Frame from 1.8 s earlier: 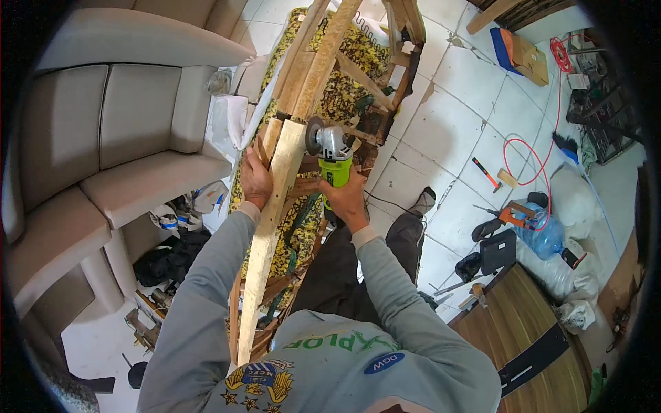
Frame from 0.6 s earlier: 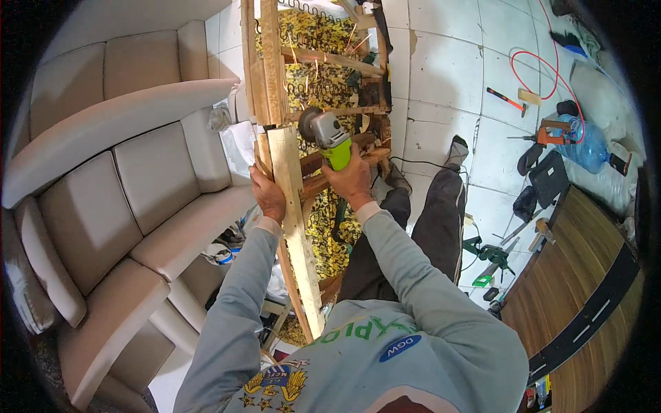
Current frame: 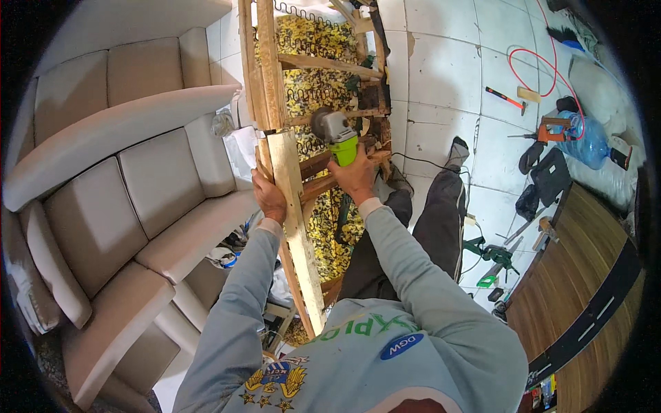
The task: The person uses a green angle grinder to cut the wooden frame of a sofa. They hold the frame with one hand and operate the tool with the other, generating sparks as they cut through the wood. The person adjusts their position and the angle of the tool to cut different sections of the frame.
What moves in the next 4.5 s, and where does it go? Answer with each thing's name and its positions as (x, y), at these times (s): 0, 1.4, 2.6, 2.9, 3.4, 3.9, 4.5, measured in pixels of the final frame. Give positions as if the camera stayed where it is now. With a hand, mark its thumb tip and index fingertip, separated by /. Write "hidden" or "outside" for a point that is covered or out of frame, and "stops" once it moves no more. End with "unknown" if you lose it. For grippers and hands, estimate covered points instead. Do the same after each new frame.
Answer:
green angle grinder: (343, 146) (358, 141) (466, 185) (470, 180) (459, 146) (458, 143) (383, 140)
left hand: (253, 171)/(264, 167) (243, 173)/(261, 166) (345, 150)/(327, 115) (352, 149)/(333, 116) (368, 146)/(346, 118) (378, 139)/(352, 119) (415, 238)/(398, 227)
right hand: (330, 163)/(350, 149) (344, 156)/(362, 147) (455, 183)/(457, 184) (458, 178)/(461, 180) (450, 153)/(454, 151) (447, 150)/(452, 148) (376, 150)/(387, 142)

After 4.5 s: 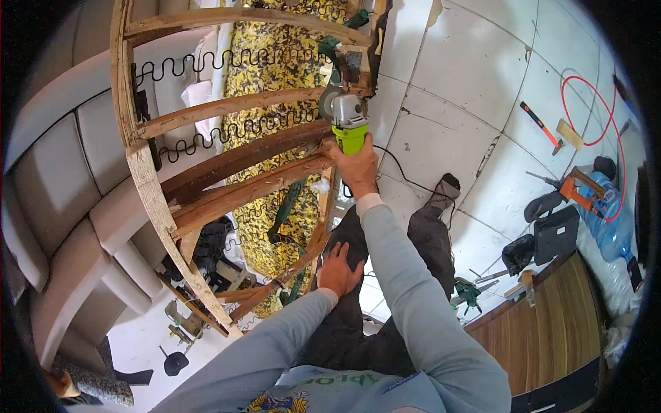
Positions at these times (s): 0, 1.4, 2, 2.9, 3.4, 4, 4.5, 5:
green angle grinder: (350, 133) (327, 136) (352, 129) (349, 127) (358, 129) (351, 131) (366, 129) (365, 126)
left hand: (361, 267)/(345, 245) (351, 265)/(342, 243) (353, 263)/(341, 241) (347, 260)/(338, 238) stops
right hand: (335, 145)/(357, 137) (317, 149)/(341, 136) (333, 141)/(357, 135) (334, 138)/(355, 133) (339, 139)/(361, 135) (340, 140)/(362, 134) (349, 137)/(371, 134) (348, 134)/(369, 131)

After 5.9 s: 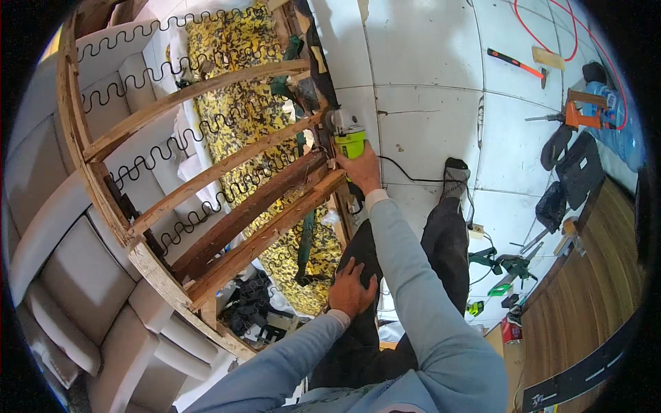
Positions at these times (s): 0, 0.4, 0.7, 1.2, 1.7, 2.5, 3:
green angle grinder: (350, 141) (354, 137) (353, 138) (353, 138) (361, 131) (361, 112) (370, 130)
left hand: (374, 279)/(361, 264) (376, 279)/(363, 264) (377, 278)/(363, 264) (378, 279)/(363, 265) (377, 279)/(364, 266) (341, 244)/(319, 236) (180, 291)/(155, 315)
right hand: (338, 154)/(355, 146) (338, 150)/(353, 144) (339, 148)/(354, 143) (341, 150)/(355, 143) (351, 144)/(365, 135) (353, 124)/(360, 113) (364, 143)/(369, 131)

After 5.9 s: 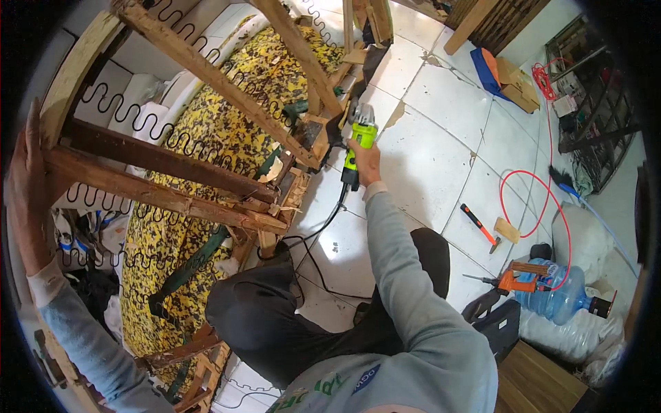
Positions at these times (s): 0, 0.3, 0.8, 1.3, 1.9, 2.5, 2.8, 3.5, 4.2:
green angle grinder: (362, 135) (365, 126) (376, 105) (358, 138) (361, 133) (366, 122) (375, 105) (398, 100) (465, 105)
right hand: (345, 140)/(349, 139) (351, 128)/(355, 128) (360, 108)/(366, 109) (347, 143)/(355, 144) (346, 137)/(359, 137) (355, 123)/(367, 123) (362, 107)/(373, 109) (385, 100)/(391, 102) (458, 97)/(449, 101)

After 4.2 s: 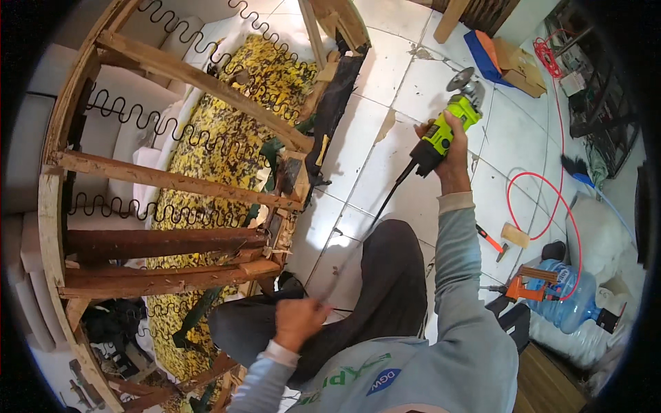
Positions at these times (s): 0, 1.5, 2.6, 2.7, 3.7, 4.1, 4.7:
green angle grinder: (454, 119) (370, 132) (373, 96) (374, 94) (374, 100) (377, 89) (381, 81)
left hand: (334, 301)/(321, 303) (65, 239)/(32, 207) (30, 242)/(32, 235) (29, 241)/(32, 235) (33, 228)/(37, 223) stops
right hand: (446, 112)/(437, 115) (356, 136)/(369, 132) (361, 102)/(375, 98) (362, 100)/(376, 95) (363, 106)/(376, 99) (366, 95)/(377, 90) (369, 86)/(382, 83)

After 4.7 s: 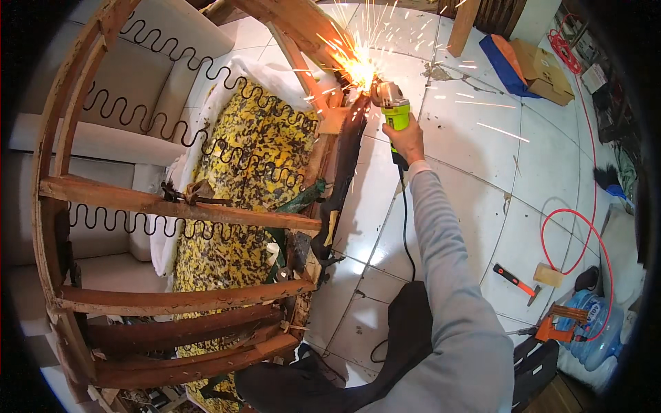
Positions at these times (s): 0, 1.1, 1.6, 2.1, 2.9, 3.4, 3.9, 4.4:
green angle grinder: (397, 116) (392, 131) (392, 148) (393, 135) (386, 167) (386, 179) (384, 186) (385, 185)
left hand: (57, 316)/(60, 307) (64, 330)/(64, 320) (62, 328)/(61, 317) (61, 327)/(60, 316) (55, 320)/(52, 305) (53, 318)/(54, 304) (51, 312)/(59, 299) (52, 307)/(50, 292)
right hand: (384, 125)/(398, 117) (381, 141)/(393, 132) (380, 156)/(394, 145) (380, 146)/(394, 138) (376, 179)/(387, 165) (372, 189)/(388, 177) (370, 196)/(387, 183) (368, 194)/(385, 183)

